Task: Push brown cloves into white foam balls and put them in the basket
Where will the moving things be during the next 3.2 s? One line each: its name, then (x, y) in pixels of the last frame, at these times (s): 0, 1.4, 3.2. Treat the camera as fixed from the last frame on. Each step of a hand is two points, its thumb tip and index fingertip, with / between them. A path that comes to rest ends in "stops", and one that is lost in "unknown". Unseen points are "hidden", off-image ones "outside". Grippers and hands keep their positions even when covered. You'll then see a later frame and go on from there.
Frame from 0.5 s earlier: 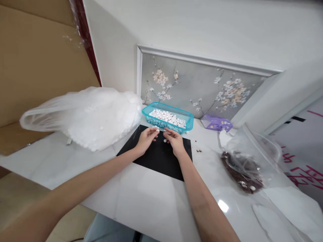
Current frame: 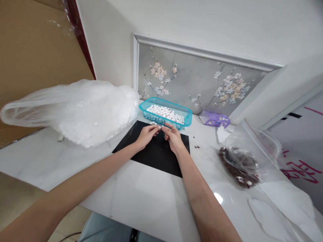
left hand: (161, 127)/(162, 127) (161, 127)/(161, 130) (156, 123)/(157, 126)
right hand: (163, 128)/(165, 124) (165, 125)/(164, 129) (234, 145)/(237, 146)

